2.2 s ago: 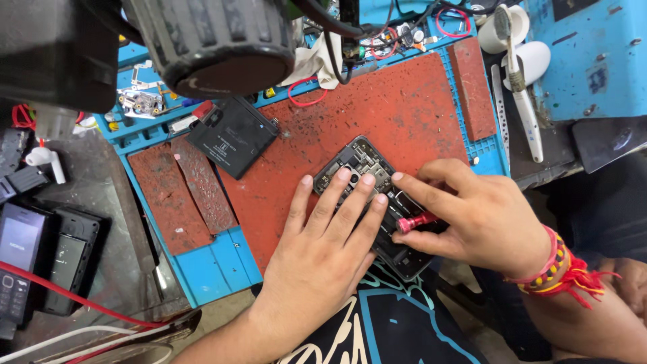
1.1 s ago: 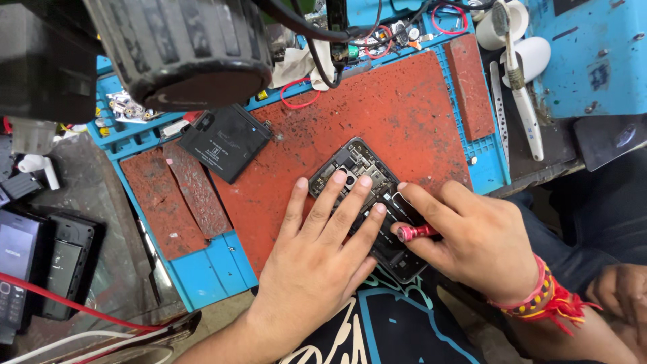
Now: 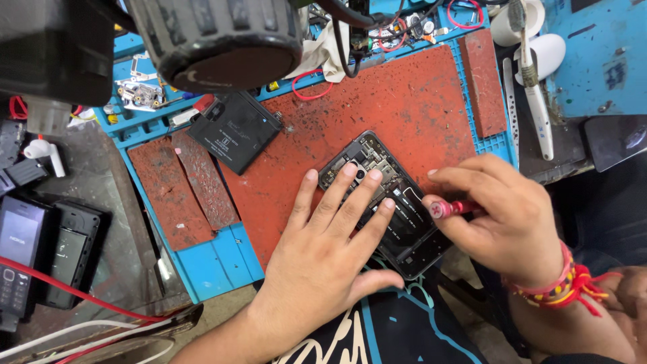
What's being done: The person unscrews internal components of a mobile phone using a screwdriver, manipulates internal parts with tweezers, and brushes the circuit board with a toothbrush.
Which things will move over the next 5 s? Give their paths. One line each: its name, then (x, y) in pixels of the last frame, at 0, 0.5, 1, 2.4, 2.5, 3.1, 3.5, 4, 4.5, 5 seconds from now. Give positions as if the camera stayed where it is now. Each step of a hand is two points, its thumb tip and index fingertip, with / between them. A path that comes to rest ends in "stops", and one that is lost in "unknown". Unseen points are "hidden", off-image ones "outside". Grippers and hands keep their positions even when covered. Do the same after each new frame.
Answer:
red precision screwdriver: (453, 208) (463, 263) (445, 222) (503, 186) (498, 188) (495, 186) (497, 188) (493, 193) (491, 193) (453, 209)
left hand: (398, 287)/(388, 207) (384, 228)/(393, 202) (378, 233)/(393, 204) (376, 233)/(402, 196) (377, 231)/(404, 194) (377, 232)/(404, 193) (376, 232)/(404, 195) (377, 233)/(409, 190) (378, 231)/(404, 185) (386, 235)/(398, 185)
right hand: (430, 203)/(436, 176) (431, 254)/(438, 221) (427, 207)/(431, 181) (486, 180)/(487, 177) (473, 182)/(481, 182) (468, 183)/(479, 182) (471, 184)/(480, 183) (463, 189)/(475, 188) (467, 189)/(478, 184) (429, 197)/(421, 188)

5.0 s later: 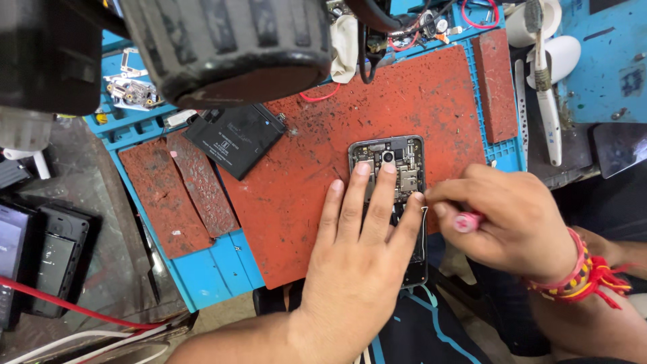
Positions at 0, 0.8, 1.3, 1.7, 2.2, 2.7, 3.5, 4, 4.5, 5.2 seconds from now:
red precision screwdriver: (468, 220) (456, 236) (460, 235) (459, 235) (456, 234) (454, 234) (456, 231) (453, 233) (457, 231) (451, 232)
right hand: (442, 207)/(434, 197) (434, 225)/(419, 201) (433, 212)/(423, 194) (434, 219)/(418, 195) (431, 214)/(417, 196) (429, 214)/(417, 196) (429, 212)/(415, 195) (430, 216)/(415, 197) (429, 204)/(418, 193) (425, 215)/(414, 195)

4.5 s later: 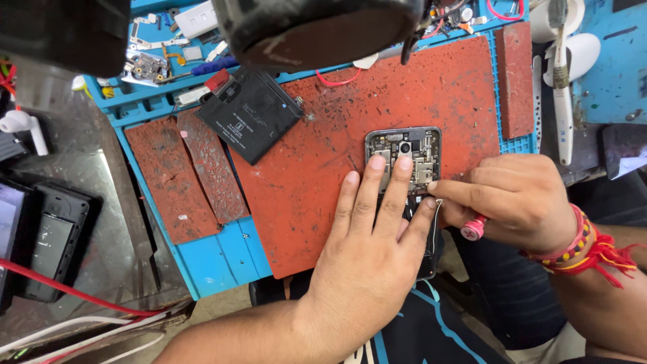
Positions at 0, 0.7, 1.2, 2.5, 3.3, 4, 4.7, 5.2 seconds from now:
red precision screwdriver: (474, 227) (468, 227) (470, 228) (473, 229) (469, 223) (466, 228) (460, 234) (465, 232)
right hand: (445, 198)/(436, 186) (440, 209)/(432, 189) (444, 212)/(432, 190) (446, 204)/(434, 188) (444, 207)/(434, 189) (443, 204)/(433, 186) stops

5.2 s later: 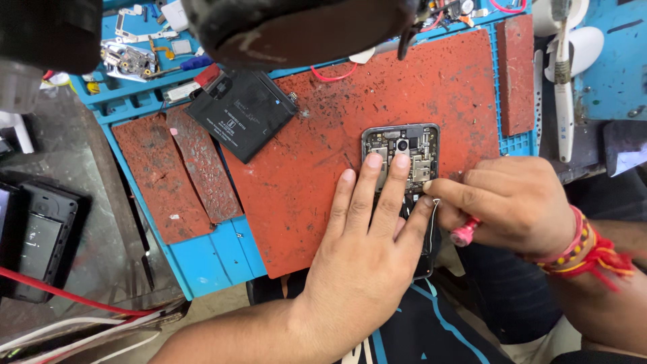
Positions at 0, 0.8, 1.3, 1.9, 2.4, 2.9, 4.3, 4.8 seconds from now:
red precision screwdriver: (466, 232) (469, 231) (485, 215) (496, 192) (480, 189) (463, 207) (452, 213) (452, 217)
opened smartphone with exposed circuit board: (397, 201) (404, 204) (406, 206) (405, 205) (402, 204) (402, 206) (409, 210) (411, 207)
left hand: (407, 240)/(423, 194) (411, 243)/(426, 202) (405, 243)/(431, 203) (414, 239)/(442, 213) (410, 236)/(438, 209) (395, 245)/(425, 211) (418, 206)/(433, 177) (420, 205)/(436, 173)
right hand: (447, 199)/(436, 185) (436, 241)/(468, 229) (443, 223)/(480, 225) (450, 196)/(461, 186) (443, 197)/(449, 182) (447, 205)/(440, 185) (438, 210)/(436, 185) (438, 212)/(436, 187)

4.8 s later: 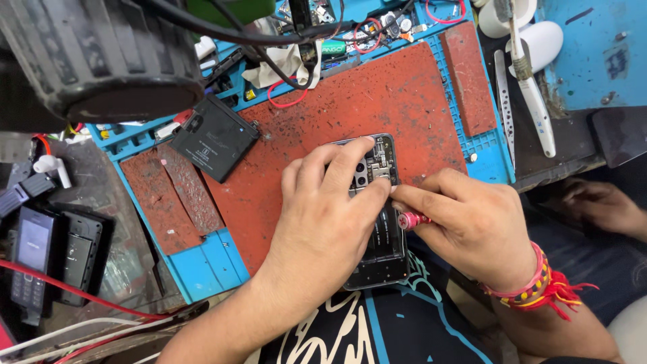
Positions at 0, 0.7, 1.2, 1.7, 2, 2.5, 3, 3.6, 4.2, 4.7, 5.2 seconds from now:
red precision screwdriver: (414, 219) (510, 219) (435, 245) (431, 245) (429, 244) (426, 244) (420, 244) (421, 245) (437, 247) (421, 275) (415, 264)
left hand: (374, 209)/(382, 179) (377, 209)/(383, 185) (373, 212)/(380, 184) (366, 212)/(379, 182) (368, 211)/(378, 181) (370, 211)/(377, 181) (369, 207)/(375, 180) (368, 209)/(372, 183) (369, 208)/(375, 178) (373, 219)/(380, 192) (373, 228)/(378, 201)
right hand: (402, 216)/(395, 192) (527, 221)/(489, 211) (403, 230)/(427, 235) (400, 231)/(423, 237) (398, 229)/(421, 237) (397, 229)/(418, 237) (391, 228)/(413, 240) (390, 227)/(415, 242) (407, 228)/(431, 235) (391, 255)/(406, 262) (390, 242)/(400, 249)

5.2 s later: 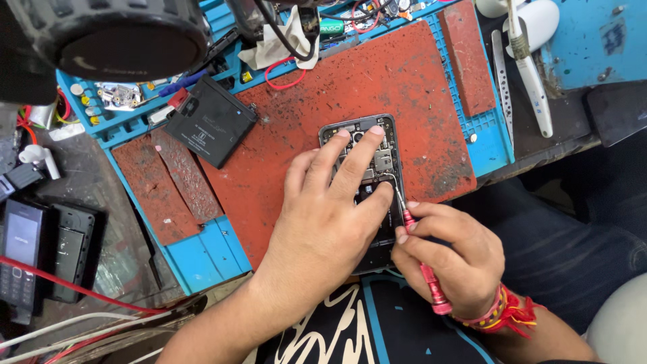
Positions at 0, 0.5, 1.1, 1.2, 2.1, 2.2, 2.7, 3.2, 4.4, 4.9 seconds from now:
red precision screwdriver: (421, 251) (424, 258) (442, 253) (443, 253) (439, 247) (437, 247) (445, 244) (441, 248) (441, 295) (427, 263)
left hand: (377, 216)/(382, 188) (373, 215)/(389, 184) (373, 215)/(392, 184) (374, 214)/(392, 183) (377, 211)/(385, 187) (375, 208)/(386, 186) (374, 214)/(390, 182) stops
right hand: (394, 230)/(405, 236) (400, 234)/(413, 242) (413, 231)/(428, 234) (413, 230)/(427, 234) (421, 212)/(403, 182) (421, 213)/(402, 180) (420, 213)/(408, 188) (416, 218)/(403, 198) (424, 252)/(411, 224) (422, 235)/(405, 192)

